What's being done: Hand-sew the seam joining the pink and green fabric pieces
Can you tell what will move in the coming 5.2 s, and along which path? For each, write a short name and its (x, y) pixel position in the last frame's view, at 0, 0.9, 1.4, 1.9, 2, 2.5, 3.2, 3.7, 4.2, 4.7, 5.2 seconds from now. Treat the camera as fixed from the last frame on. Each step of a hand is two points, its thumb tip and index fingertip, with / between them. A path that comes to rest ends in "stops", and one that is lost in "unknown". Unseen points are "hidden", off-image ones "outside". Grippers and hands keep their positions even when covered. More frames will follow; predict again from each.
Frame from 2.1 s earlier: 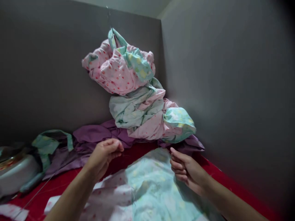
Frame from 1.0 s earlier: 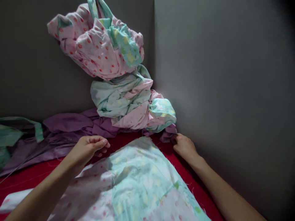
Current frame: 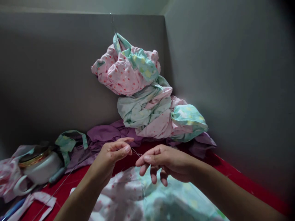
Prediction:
white sewing thread with needle: (135, 152) (132, 152) (153, 154) (156, 172) (150, 167) (151, 167) (150, 155) (155, 166) (151, 161) (150, 163) (156, 164)
left hand: (132, 148)/(131, 156) (122, 141)/(126, 142) unknown
right hand: (143, 159)/(138, 166) (142, 166)/(144, 174) (154, 153)/(153, 161) (153, 168)/(151, 177) (154, 168)/(151, 176) (156, 171)/(156, 181) (163, 148)/(165, 154) (155, 164)/(154, 172) (151, 162)/(148, 168) (149, 165)/(147, 174) (160, 167)/(161, 174)

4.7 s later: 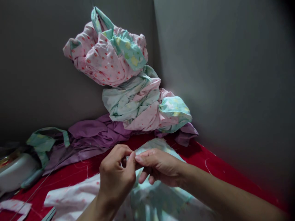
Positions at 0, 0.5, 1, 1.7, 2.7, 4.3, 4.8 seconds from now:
white sewing thread with needle: (135, 156) (142, 157) (147, 167) (144, 152) (156, 168) (151, 115) (167, 97)
left hand: (133, 153)/(134, 160) (135, 154)/(136, 150) (149, 169)/(157, 178) (138, 153)/(135, 158) (156, 166)/(154, 177) (107, 136)/(108, 136) (105, 148)/(107, 149)
right hand: (134, 158)/(132, 167) (145, 160)/(147, 166) (151, 171)/(155, 178) (150, 151)/(148, 153) (153, 170)/(152, 168) (221, 37)/(228, 28) outside

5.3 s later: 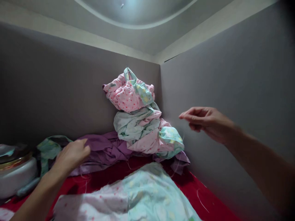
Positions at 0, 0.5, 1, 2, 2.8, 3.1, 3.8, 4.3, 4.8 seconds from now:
white sewing thread with needle: (182, 129) (144, 155) (153, 133) (137, 160) (143, 153) (141, 154) (157, 157) (160, 154) (158, 156)
left hand: (93, 141)/(94, 142) (146, 146)/(151, 146) (124, 145)/(124, 148) (137, 160)/(137, 165) (132, 164)/(128, 169) (128, 163)/(123, 166) (146, 151)/(143, 142) (148, 168)/(145, 173) (125, 144)/(120, 131)
right hand: (183, 116)/(184, 116) (140, 135)/(145, 139) (191, 119)/(198, 118) (135, 158)/(140, 159) (152, 140)/(156, 143) (154, 139)/(157, 143) (159, 138)/(160, 143) (176, 127)/(179, 131) (153, 144)/(155, 148)

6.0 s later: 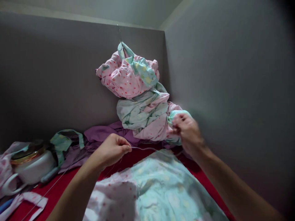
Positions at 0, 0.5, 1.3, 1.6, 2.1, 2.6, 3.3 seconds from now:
white sewing thread with needle: (147, 149) (141, 147) (147, 148) (135, 157) (132, 158) (131, 163) (132, 141)
left hand: (131, 148)/(131, 154) (138, 151)/(140, 156) (128, 149)/(129, 152) (137, 155)/(136, 161) (127, 163)/(127, 169) (136, 172)/(135, 167) (88, 172)/(88, 174)
right hand: (172, 117)/(175, 118) (144, 144)/(152, 152) (171, 121)/(175, 123) (135, 155)/(135, 158) (138, 151)/(143, 157) (135, 154)/(141, 161) (167, 123)/(174, 128)

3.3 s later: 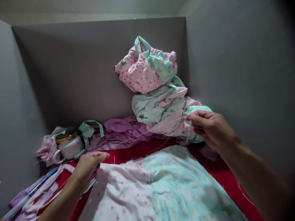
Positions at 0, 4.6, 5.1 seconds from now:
white sewing thread with needle: (147, 131) (189, 131) (153, 126)
right hand: (185, 116)/(192, 122) (177, 118)/(191, 120) (179, 119)/(184, 124)

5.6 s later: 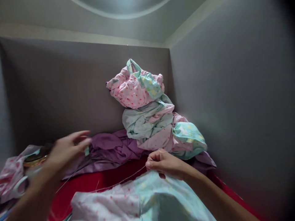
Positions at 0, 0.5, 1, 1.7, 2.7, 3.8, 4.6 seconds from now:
white sewing thread with needle: (127, 179) (137, 161) (126, 180) (153, 199) (142, 180) (172, 183) (168, 199)
left hand: (97, 140)/(94, 134) (130, 161)/(123, 170) unknown
right hand: (145, 167)/(152, 171) (151, 148)/(151, 156) (159, 177)/(161, 189) (168, 186)/(160, 200) (192, 164)/(192, 158) (176, 178)/(175, 180) (170, 201)/(166, 211)

